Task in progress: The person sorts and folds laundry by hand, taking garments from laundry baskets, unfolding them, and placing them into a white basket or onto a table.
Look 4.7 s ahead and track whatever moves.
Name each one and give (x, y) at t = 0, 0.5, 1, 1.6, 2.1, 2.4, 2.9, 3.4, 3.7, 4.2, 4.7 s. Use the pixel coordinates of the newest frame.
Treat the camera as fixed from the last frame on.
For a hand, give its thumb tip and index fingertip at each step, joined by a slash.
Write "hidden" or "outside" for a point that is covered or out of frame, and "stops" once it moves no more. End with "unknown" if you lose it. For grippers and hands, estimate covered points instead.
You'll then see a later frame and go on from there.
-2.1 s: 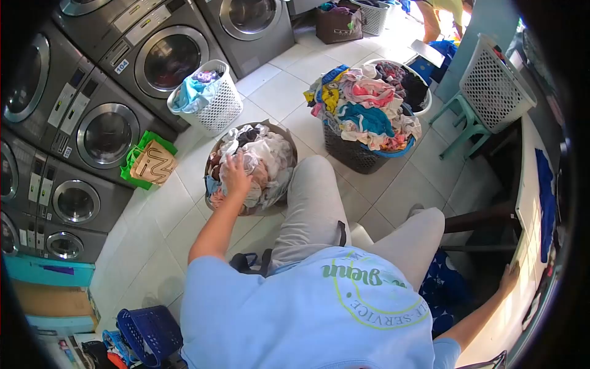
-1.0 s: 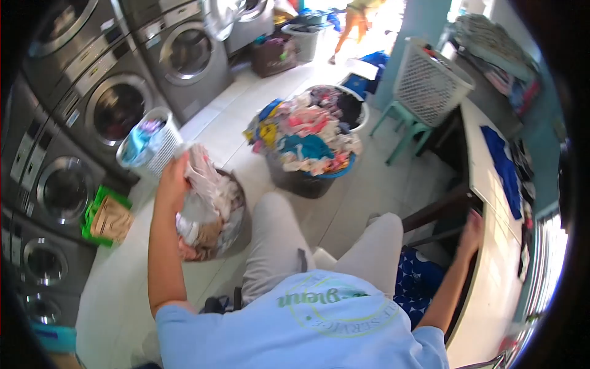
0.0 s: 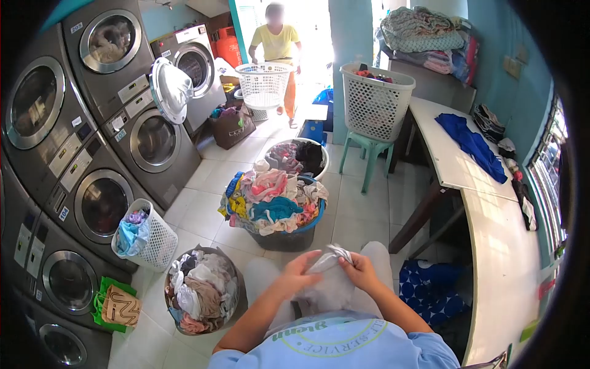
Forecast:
round white laundry basket: (265, 85) (265, 85) (265, 85) (265, 85) (354, 187) (353, 193) (344, 217) (347, 222) (352, 232) (351, 242) (346, 243)
white garment: (329, 279) (353, 265) (347, 261) (298, 283) (296, 275) (296, 270) (291, 267) (289, 268) (295, 267) (293, 270) (298, 271)
left hand: (321, 277)/(319, 253) (300, 258)/(299, 237) (337, 280)/(337, 256) (286, 265)/(293, 267) (283, 260)/(295, 264) (282, 258)/(294, 262) (279, 257)/(293, 260) (277, 256)/(292, 260) (283, 254)/(297, 258) stops
right hand: (338, 261)/(336, 262) (385, 259)/(378, 236) (351, 264)/(347, 245) (358, 196)/(360, 165) (352, 241)/(350, 224) (350, 241)/(349, 237) (338, 269)/(337, 263) (322, 265)/(325, 258) (320, 277)/(322, 268) (337, 295)/(328, 281) (333, 293)/(320, 280)

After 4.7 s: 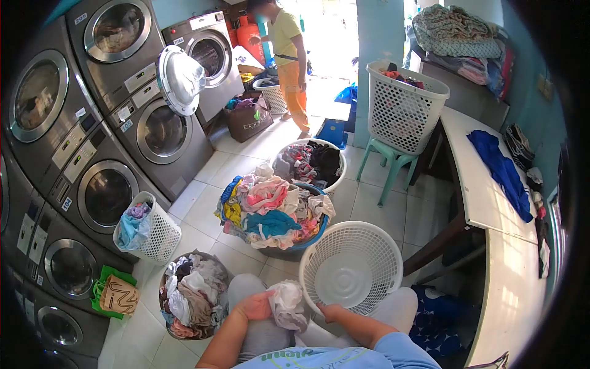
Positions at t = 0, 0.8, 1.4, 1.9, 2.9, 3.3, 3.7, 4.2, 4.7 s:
round white laundry basket: (351, 268) (337, 262) stops
white garment: (289, 304) (328, 302) (361, 275) (361, 278) (363, 271) (363, 268) (370, 267) stops
teal garment with white trim: (271, 223) (271, 223) (250, 212) (328, 279) (336, 279) (338, 291) (340, 282) (350, 282) (355, 282)
coral pink and white garment: (266, 194) (266, 194) (266, 194) (266, 194) (266, 194) (266, 194) (266, 194) (255, 189) (258, 188)
left hand: (274, 290)/(289, 290) (323, 297)/(328, 294) (268, 213)/(264, 210) (329, 258)/(330, 250) (353, 287)/(345, 262) (324, 295)/(329, 277) (309, 303)/(318, 289) (251, 194)/(246, 190) (244, 173)/(246, 172)
right hand: (328, 320)/(317, 303) (334, 308)/(328, 296) (367, 276)/(368, 270) (364, 280)/(362, 275) (349, 281)/(342, 276) (358, 269)/(361, 265) (368, 264)/(365, 266) (365, 267)/(370, 267) (365, 273)/(375, 262)

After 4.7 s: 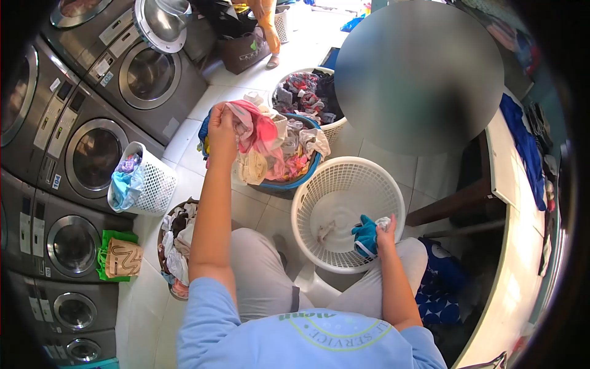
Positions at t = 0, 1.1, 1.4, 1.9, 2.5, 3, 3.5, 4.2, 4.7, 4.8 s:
white garment: (383, 223) hidden hidden hidden (378, 223) (348, 217) stops
teal garment with white trim: (366, 236) (338, 256) (342, 235) (354, 237) (369, 241) (340, 235) stops
coral pink and white garment: (253, 126) (358, 246) (362, 230) (365, 226) (349, 228) (318, 229) hidden hidden hidden hidden
yellow and blue cartoon garment: (205, 136) (205, 136) (205, 136) (205, 136) (213, 128) (210, 140) (361, 227) (361, 201) (354, 210) (355, 204)
left hand: (233, 108)/(237, 106) (348, 231)/(358, 232) (268, 139)/(268, 136) (310, 144)/(307, 142) (209, 131)/(196, 119) (200, 119)/(203, 119) (351, 213)/(353, 204) (343, 211)/(343, 211) (315, 219)/(316, 211) (303, 205)/(304, 197)
right hand: (377, 226)/(389, 215) (358, 233)/(353, 226) (362, 232)/(366, 221) (367, 231)/(375, 219) (372, 231)/(378, 223) (365, 225)/(364, 226) (355, 234)/(350, 226) (378, 210)/(358, 207) (398, 210)/(386, 204) (401, 211)/(389, 205)

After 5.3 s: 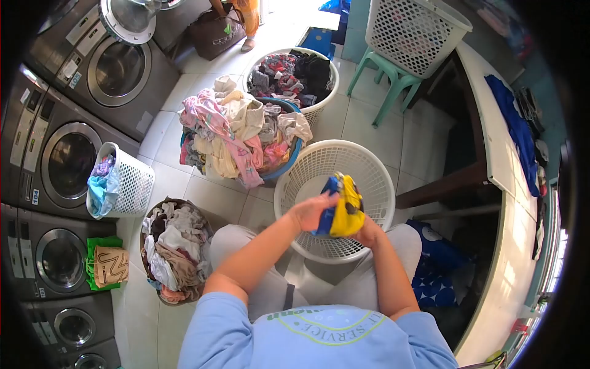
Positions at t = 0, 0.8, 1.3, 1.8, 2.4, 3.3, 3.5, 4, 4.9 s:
yellow and blue cartoon garment: (342, 207) (358, 208) (321, 228) stops
small off-white garment: (294, 127) (298, 125) (358, 215) (352, 208) (339, 208) (339, 208) (339, 208) (339, 208) hidden
long light pink printed garment: (220, 132) (220, 132) (220, 132) (220, 132) (204, 113) (370, 221) (368, 223) (363, 223) (338, 233)
pale lilac floral garment: hidden hidden hidden hidden hidden (207, 118) (207, 121) (189, 119) (351, 221)
left hand: (338, 195)/(353, 193) (307, 136)/(307, 128) (352, 225)/(364, 225) (284, 155)/(285, 149) (236, 121)/(229, 119) (265, 127)/(248, 117) (212, 132)/(198, 131) (174, 125)/(174, 120) (350, 225)/(348, 211)
right hand: (355, 209)/(351, 206) (373, 198)/(365, 201) (365, 203)/(358, 204) (362, 206)/(362, 209) (355, 212)/(351, 214) (372, 200)/(361, 203) (371, 207)/(361, 210) (358, 211)/(356, 210) (354, 211)/(339, 214)

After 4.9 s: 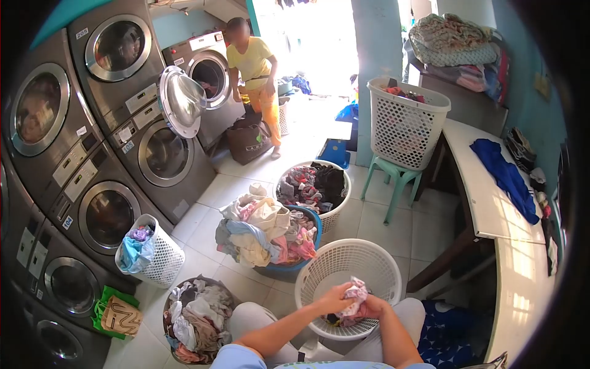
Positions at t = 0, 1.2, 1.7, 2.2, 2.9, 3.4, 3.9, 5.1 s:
pale lilac floral garment: (355, 295) (365, 304) (365, 307) (360, 305) (358, 306) (354, 303) (351, 304) (352, 295)
light blue garment: (253, 235) (253, 234) (258, 233) (263, 233) (265, 239) (245, 227) (354, 294) (349, 272)
left hand: (353, 296)/(352, 287) (257, 239)/(248, 233) (255, 231)/(255, 223) (267, 229)/(268, 220) (250, 230)/(249, 228) (261, 232)/(257, 225) (348, 288)/(354, 269) (338, 266)/(337, 262)
right hand: (361, 290)/(349, 294) (364, 293)/(367, 291) (364, 300)/(375, 293) (361, 300)/(371, 291) (359, 300)/(365, 293) (359, 299)/(366, 291) (353, 292)/(346, 287) (372, 282)/(358, 286)

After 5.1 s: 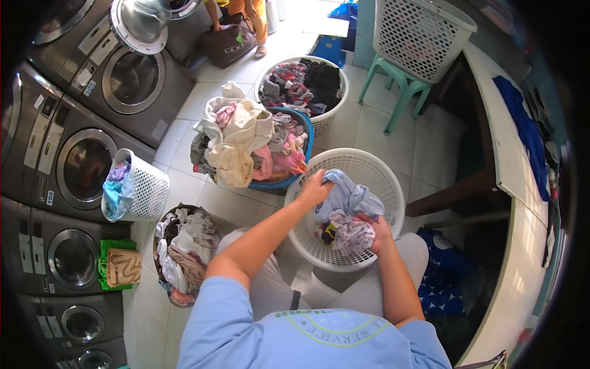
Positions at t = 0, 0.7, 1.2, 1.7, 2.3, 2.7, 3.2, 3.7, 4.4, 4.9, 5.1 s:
pale lilac floral garment: (352, 233) (357, 235) (358, 233) (357, 235) (356, 247) stops
light blue garment: (348, 196) (326, 230) (326, 230) (326, 230) (326, 230) (326, 230) (326, 230) (326, 230) (333, 228) (325, 235) (323, 238)
pink and white striped garment: (225, 115) (225, 115) (226, 113) (269, 138) (344, 227) (340, 215) (335, 209) (335, 205) (362, 227) (530, 241) (514, 292)
left hand: (335, 187)/(333, 182) (322, 183)/(319, 175) (230, 120)/(229, 118) (232, 120)/(237, 111) (339, 222)/(342, 203) (322, 206)/(319, 200) (319, 200)/(311, 200) (311, 180)/(311, 182) (311, 218)/(309, 204) (308, 219)/(306, 206) (301, 221)/(299, 210)
right hand: (374, 210)/(358, 213) (367, 215)/(362, 219) (366, 215)/(364, 216) (363, 217)/(359, 218) (352, 225)/(346, 226) (363, 219)/(363, 218) (369, 215)/(364, 216) (370, 210)/(362, 212) (372, 232)/(376, 223) unknown

